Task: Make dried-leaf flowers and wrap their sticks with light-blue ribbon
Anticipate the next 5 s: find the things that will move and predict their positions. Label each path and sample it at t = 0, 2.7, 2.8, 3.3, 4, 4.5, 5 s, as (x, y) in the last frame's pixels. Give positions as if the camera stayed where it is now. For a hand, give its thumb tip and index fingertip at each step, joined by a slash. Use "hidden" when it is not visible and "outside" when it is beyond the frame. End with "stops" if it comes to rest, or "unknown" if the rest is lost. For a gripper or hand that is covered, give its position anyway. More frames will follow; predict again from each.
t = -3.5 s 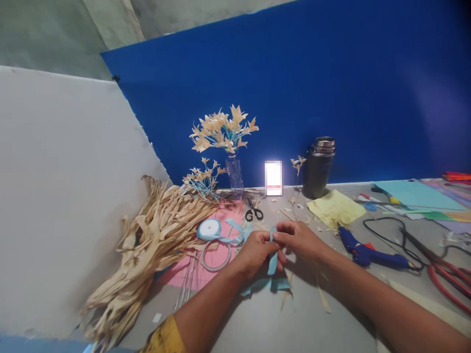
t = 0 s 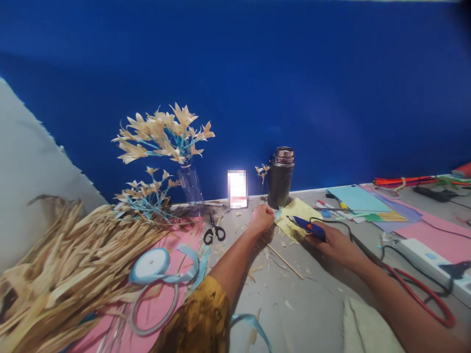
light-blue ribbon strip: (277, 215) (216, 259) (218, 262) (199, 241) (228, 267) (231, 274) (227, 273)
blue hot glue gun: (311, 228) (315, 256) stops
dried-leaf flower on a stick: (256, 221) (256, 221) (256, 221) (262, 222) (225, 296) (230, 271) (222, 246)
left hand: (272, 218)/(275, 218) (226, 240)/(218, 247) (226, 240)/(219, 246) (202, 230)/(198, 236) (229, 250)/(226, 256) (234, 254)/(232, 256) (230, 253)/(229, 258)

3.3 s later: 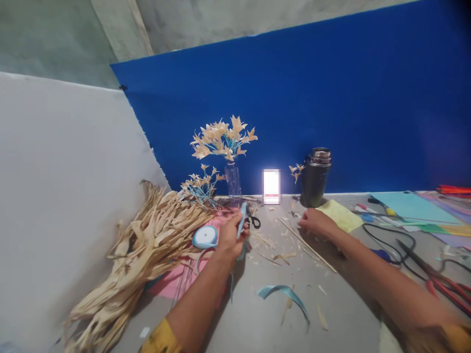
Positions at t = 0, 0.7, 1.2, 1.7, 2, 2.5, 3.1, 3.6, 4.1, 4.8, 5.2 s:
light-blue ribbon strip: (242, 221) (266, 243) (270, 247) (267, 246) (268, 248) (273, 248) (270, 252) (278, 255) (270, 249) (265, 254) (267, 256)
dried-leaf flower on a stick: (296, 214) (272, 251) (275, 238) (268, 220) (268, 219) (270, 221) (268, 222) (270, 224) (268, 224) (268, 230) (270, 230)
left hand: (244, 213)/(241, 217) (268, 230)/(265, 235) (273, 232)/(270, 234) (269, 232)/(267, 236) (270, 232)/(268, 234) (270, 231)/(266, 233) (273, 230)/(269, 232) (275, 231)/(272, 233) (269, 230)/(272, 235) (271, 233)/(267, 234) (275, 236)/(268, 237)
right hand: (300, 224)/(304, 230) (275, 247)/(277, 255) (277, 241)/(281, 249) (277, 246)/(280, 256) (275, 248)/(279, 257) (278, 249)/(280, 258) (277, 250)/(280, 261) (277, 253)/(282, 262) (274, 252)/(282, 261) (274, 252)/(279, 261) (275, 250)/(276, 253)

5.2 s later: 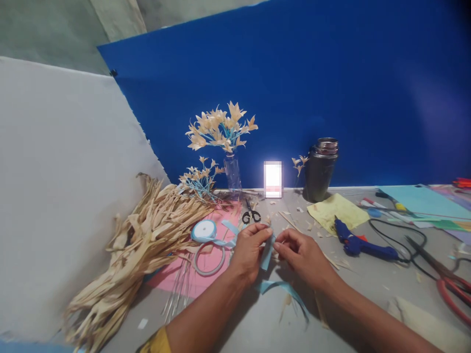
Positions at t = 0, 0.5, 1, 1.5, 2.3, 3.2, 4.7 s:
light-blue ribbon strip: (266, 252) (264, 254) (263, 255) (268, 262) (276, 259) (268, 261) (271, 265)
left hand: (276, 231)/(268, 232) (276, 233)/(271, 234) (276, 233)/(269, 233) (279, 237)/(271, 236) (275, 230)/(277, 238) (276, 239)/(271, 239) (280, 242)/(274, 243)
right hand: (275, 246)/(276, 248) (273, 245)/(278, 255) (273, 246)/(278, 255) (275, 247)/(280, 260) (278, 249)/(281, 257) stops

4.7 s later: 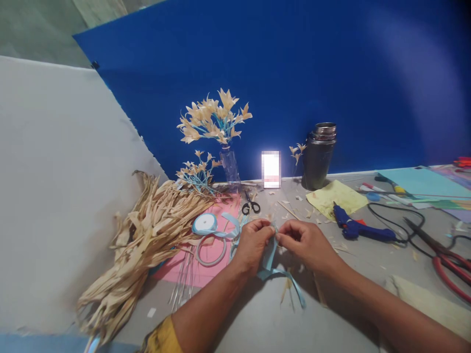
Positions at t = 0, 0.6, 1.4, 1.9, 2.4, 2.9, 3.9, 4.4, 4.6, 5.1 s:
light-blue ribbon strip: (270, 253) (286, 232) (314, 207) (313, 207) (315, 208) (314, 206) (313, 209) (316, 210) (313, 210) (305, 199)
blue hot glue gun: (354, 228) (354, 228) (354, 228) (371, 203) (344, 212) (345, 213) (346, 213) (346, 213) (346, 213) (367, 217)
dried-leaf flower on a stick: (272, 222) (288, 207) (312, 189) (310, 189) (311, 188) (310, 188) (312, 189) (311, 189) (312, 189) (296, 181)
left hand: (278, 231)/(272, 232) (289, 210)/(284, 218) (322, 192)/(310, 194) (315, 193)/(308, 195) (315, 192)/(312, 194) (314, 193)/(313, 194) (315, 194)/(312, 195) (314, 195)/(312, 196) (315, 194)/(311, 196) (303, 185)/(297, 188)
right hand: (279, 237)/(280, 243) (289, 225)/(292, 230) unknown

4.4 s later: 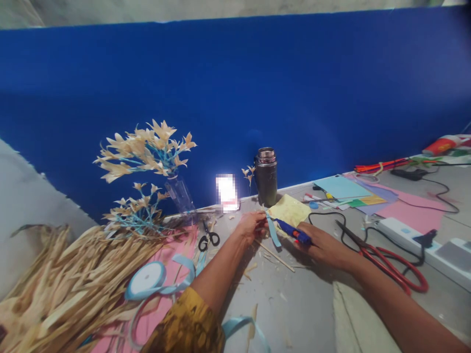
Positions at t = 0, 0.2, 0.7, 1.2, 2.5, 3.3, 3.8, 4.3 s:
light-blue ribbon strip: (273, 231) (270, 232) (262, 222) (263, 216) (275, 228) (285, 228) hidden hidden
blue hot glue gun: (295, 232) (295, 232) (311, 232) (312, 240) (336, 243) stops
dried-leaf flower on a stick: (266, 211) (267, 211) (253, 205) (251, 198) (270, 205) (275, 207) (270, 204) (269, 206)
left hand: (269, 216)/(267, 218) (270, 216)/(267, 218) (258, 207)/(254, 211) (259, 201)/(256, 206) (277, 215)/(273, 215) (283, 216)/(281, 218) (280, 213)/(279, 219) (282, 211)/(280, 219)
right hand: (294, 241)/(298, 244) (294, 241)/(297, 244) (310, 242)/(312, 244) (318, 248)/(310, 240) (281, 224)/(284, 231) (288, 215)/(289, 221) (282, 217)/(281, 224) (282, 218)/(282, 225)

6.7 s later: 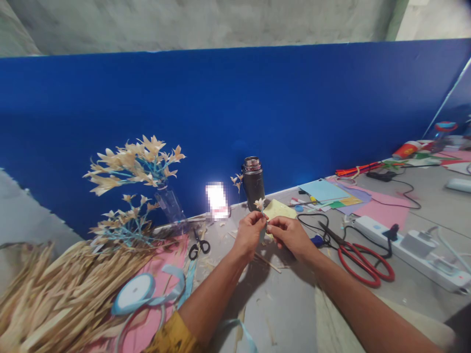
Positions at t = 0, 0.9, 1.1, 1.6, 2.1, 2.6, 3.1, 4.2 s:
light-blue ribbon strip: (266, 228) (265, 224) (266, 226) (266, 227) (268, 225) (270, 219) (281, 225) (278, 223)
dried-leaf flower on a stick: (261, 207) (263, 203) (264, 203) (267, 204) (264, 204) (269, 206) (283, 216) (279, 211)
left hand: (271, 217)/(267, 220) (271, 220)/(268, 221) (273, 219)/(267, 223) (270, 223)/(269, 221) (271, 222)/(268, 223) (275, 225)/(271, 227) (279, 234)/(277, 234) (274, 232)/(276, 235)
right hand: (267, 227)/(269, 231) (267, 225)/(271, 230) (267, 224)/(270, 232) (268, 223)/(271, 229) (268, 224)/(273, 227) (274, 218)/(275, 221) (282, 213)/(281, 217) (278, 216)/(279, 218)

